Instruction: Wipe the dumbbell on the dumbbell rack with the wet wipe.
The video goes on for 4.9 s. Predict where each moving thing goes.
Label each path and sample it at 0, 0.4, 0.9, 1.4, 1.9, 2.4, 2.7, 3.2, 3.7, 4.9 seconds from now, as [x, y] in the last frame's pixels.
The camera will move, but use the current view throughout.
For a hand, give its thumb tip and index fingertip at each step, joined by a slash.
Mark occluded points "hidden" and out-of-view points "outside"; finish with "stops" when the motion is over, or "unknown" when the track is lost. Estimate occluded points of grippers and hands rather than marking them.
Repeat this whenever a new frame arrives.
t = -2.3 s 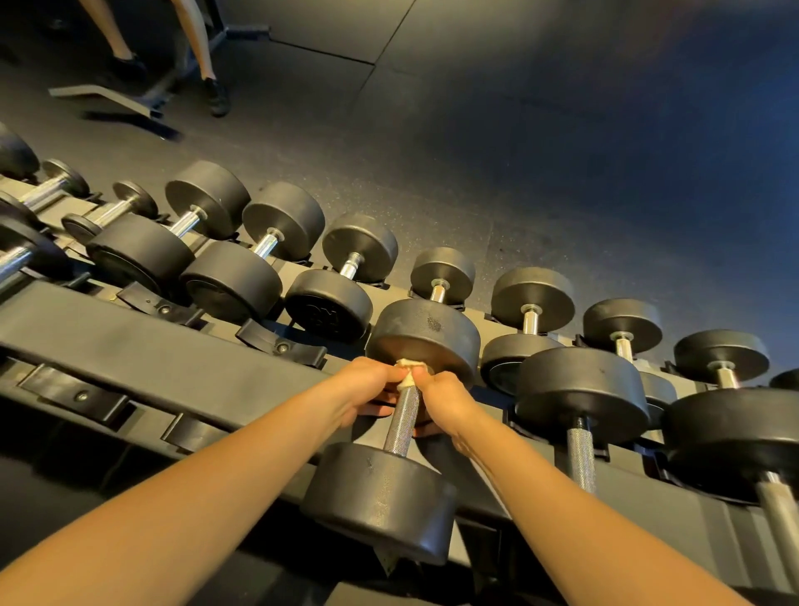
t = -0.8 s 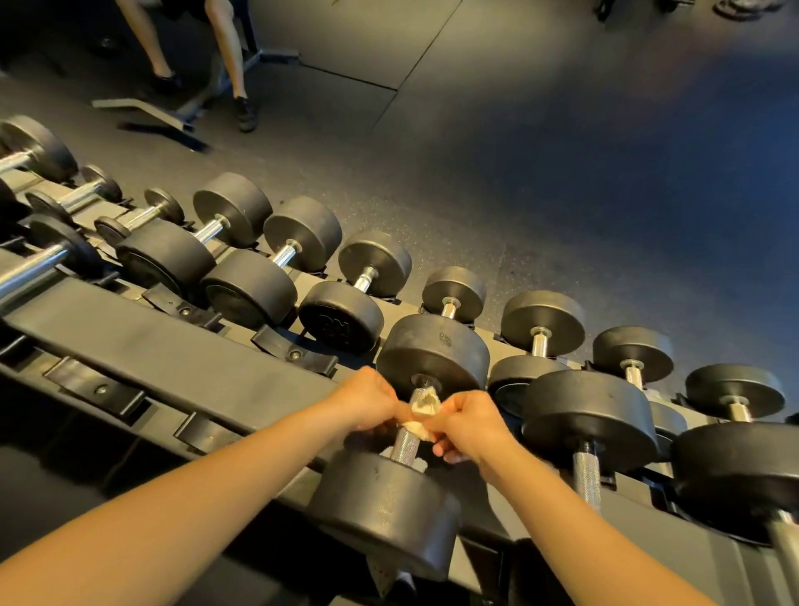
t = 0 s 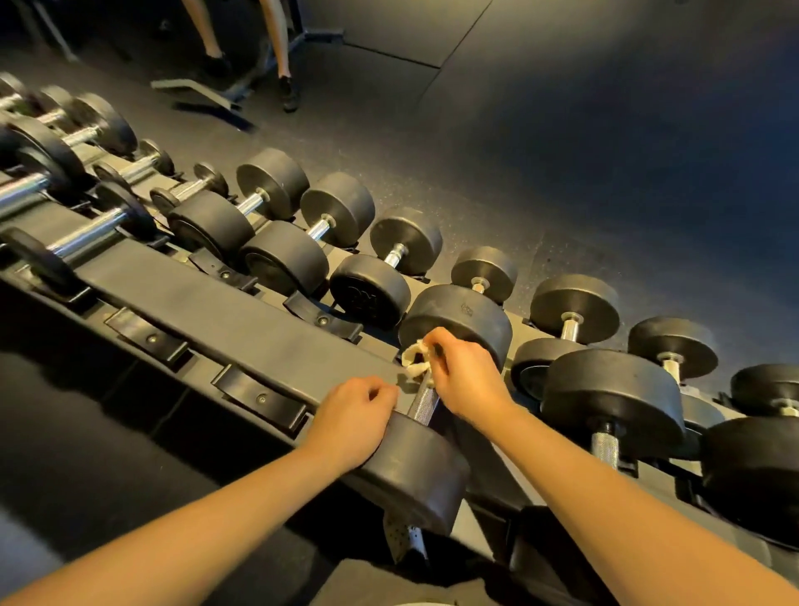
crumpled white wet wipe: [416, 360] [412, 401] [377, 380] [335, 354] outside [53, 261] [66, 228] [78, 223] [91, 218] hidden
left hand: [392, 385]/[392, 410] [379, 389]/[381, 410] [359, 390]/[362, 409] [330, 367]/[331, 353] outside outside [22, 246]/outside [59, 250]/[36, 227] [56, 251]/[42, 234] [66, 255]/[35, 229]
right hand: [427, 354]/[422, 343] [424, 413]/[417, 409] [413, 409]/[422, 421] [347, 349]/[344, 362] outside [52, 255]/[46, 259] [59, 225]/[66, 225] [71, 221]/[84, 226] [95, 219]/[94, 221] [51, 246]/[55, 245]

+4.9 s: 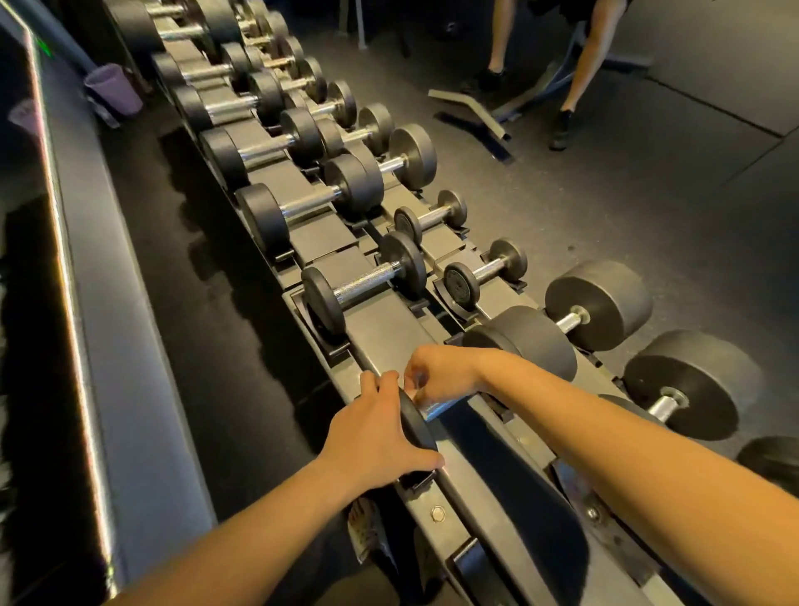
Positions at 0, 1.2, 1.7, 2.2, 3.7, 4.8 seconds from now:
crumpled white wet wipe: hidden [441, 417] [434, 418] [476, 371] [472, 365] [476, 369]
left hand: [448, 455]/[405, 375] [450, 455]/[401, 368] [442, 451]/[399, 366] [443, 451]/[398, 366] [470, 357]/[474, 373] [482, 370]/[468, 379]
right hand: [415, 404]/[418, 403] [446, 422]/[438, 421] [440, 428]/[430, 424] [485, 362]/[472, 377] [504, 320]/[484, 334] [511, 323]/[494, 343]

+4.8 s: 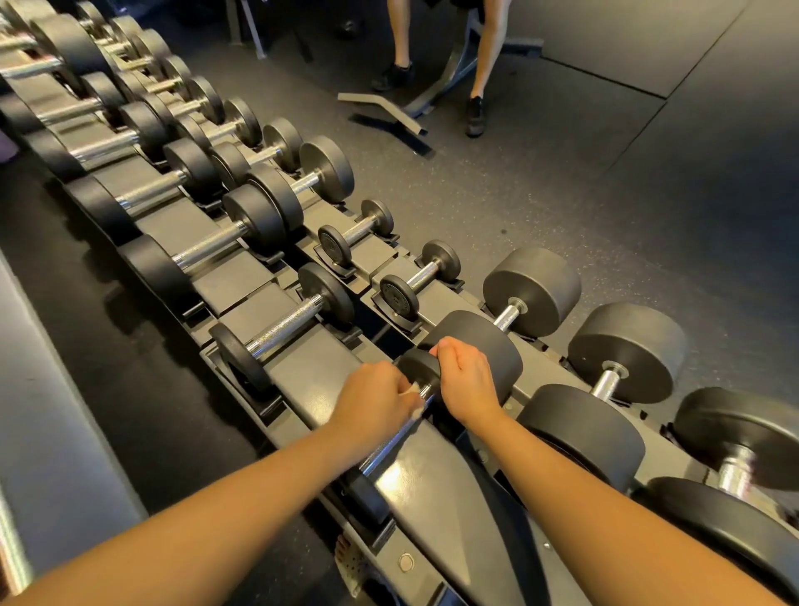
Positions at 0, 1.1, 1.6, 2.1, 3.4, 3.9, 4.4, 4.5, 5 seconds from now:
crumpled white wet wipe: [417, 400] [410, 388] [421, 391] [419, 392] [362, 438] [287, 293] hidden hidden hidden
left hand: [424, 399]/[410, 413] [400, 388]/[402, 396] [414, 375]/[413, 386] [406, 381]/[412, 391] [360, 441]/[356, 443] [294, 292]/[283, 292] [238, 349]/[234, 324] [238, 348]/[233, 337] [236, 342]/[234, 321]
right hand: [445, 341]/[432, 365] [445, 343]/[435, 369] [447, 343]/[436, 369] [449, 344]/[437, 369] [415, 335]/[433, 373] [286, 286]/[286, 294] [252, 341]/[250, 342] [249, 342]/[250, 345] [246, 332]/[248, 339]

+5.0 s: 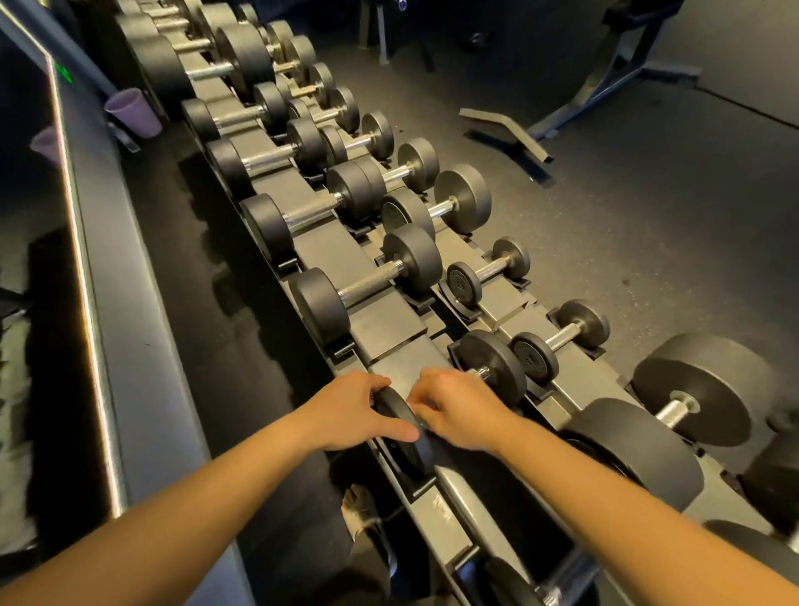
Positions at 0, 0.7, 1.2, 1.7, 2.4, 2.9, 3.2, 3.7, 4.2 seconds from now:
crumpled white wet wipe: hidden [468, 389] [439, 409] [438, 402] [437, 394] [477, 394] [483, 383] [465, 365] [484, 389]
left hand: [429, 434]/[394, 382] [416, 428]/[392, 374] [414, 422]/[390, 373] [418, 429]/[396, 383] [421, 431]/[391, 373] [420, 429]/[393, 372] [421, 428]/[394, 372] [420, 429]/[393, 371] [423, 434]/[393, 373]
right hand: [413, 403]/[411, 409] [466, 398]/[468, 403] [448, 400]/[442, 400] [411, 400]/[419, 400] [441, 399]/[447, 408] [472, 404]/[469, 399] [480, 388]/[474, 389] [475, 380]/[476, 373] [469, 393]/[464, 379]

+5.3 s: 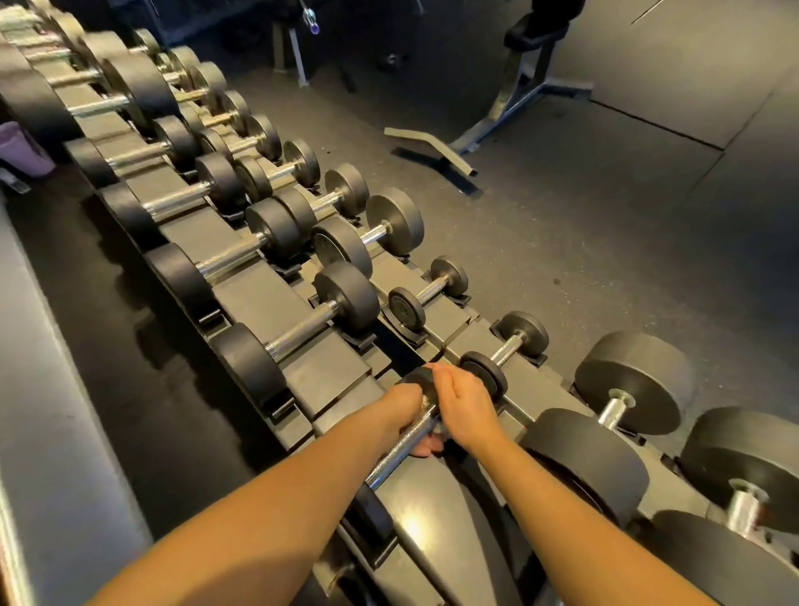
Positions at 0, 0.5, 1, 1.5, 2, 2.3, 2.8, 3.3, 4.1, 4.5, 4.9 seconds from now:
crumpled white wet wipe: [424, 404] [426, 404] [420, 403] [412, 418] [397, 435] [418, 443] [388, 483] [320, 380] [261, 329] [270, 326] [279, 323]
left hand: [436, 391]/[442, 422] [429, 408]/[421, 412] [413, 413]/[414, 414] [402, 413]/[404, 422] [381, 421]/[380, 436] [415, 427]/[407, 425] [389, 468]/[381, 447] [320, 367]/[311, 364] [268, 356]/[241, 338] stops
right hand: [439, 366]/[420, 379] [440, 364]/[421, 379] [440, 365]/[423, 381] [438, 365]/[426, 388] [441, 364]/[432, 393] [440, 364]/[426, 388] [435, 362]/[426, 388] [323, 356]/[315, 371] [261, 332]/[261, 333] [268, 331]/[271, 328] [270, 345]/[270, 345]

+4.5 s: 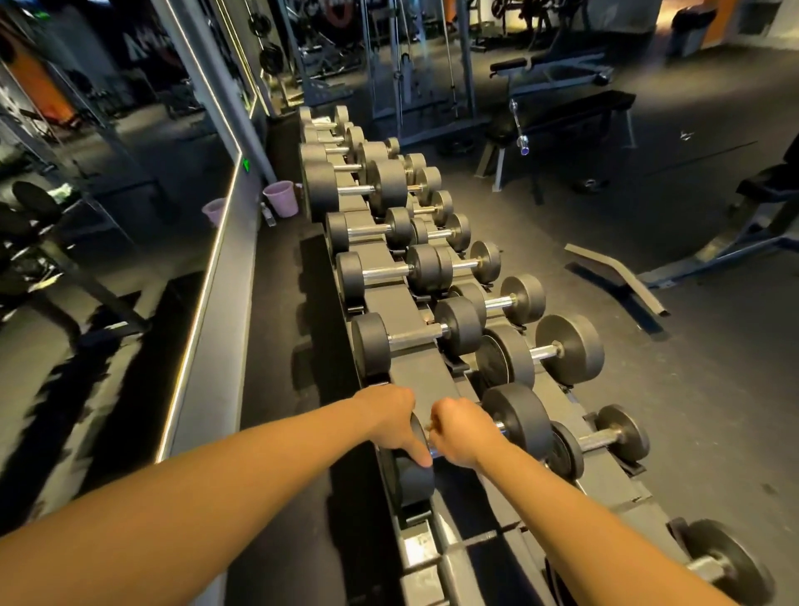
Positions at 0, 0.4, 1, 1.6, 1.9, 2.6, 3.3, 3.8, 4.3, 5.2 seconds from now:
crumpled white wet wipe: [434, 423] [443, 424] [457, 425] [441, 446] [475, 442] [456, 443] [437, 444] [439, 460] [442, 460] [474, 444]
left hand: [434, 464]/[411, 423] [431, 457]/[407, 425] [429, 457]/[413, 418] [432, 456]/[412, 413] [432, 453]/[413, 410] [431, 456]/[411, 415] [433, 458]/[415, 418] [432, 457]/[413, 422] [433, 457]/[414, 419] [478, 430]/[482, 407]
right hand: [430, 427]/[432, 424] [429, 444]/[431, 445] [451, 425]/[456, 423] [440, 446]/[439, 451] [474, 440]/[472, 449] [428, 441]/[425, 452] [429, 462]/[426, 464] [441, 452]/[433, 458] [452, 446]/[444, 459] [491, 429]/[481, 446]

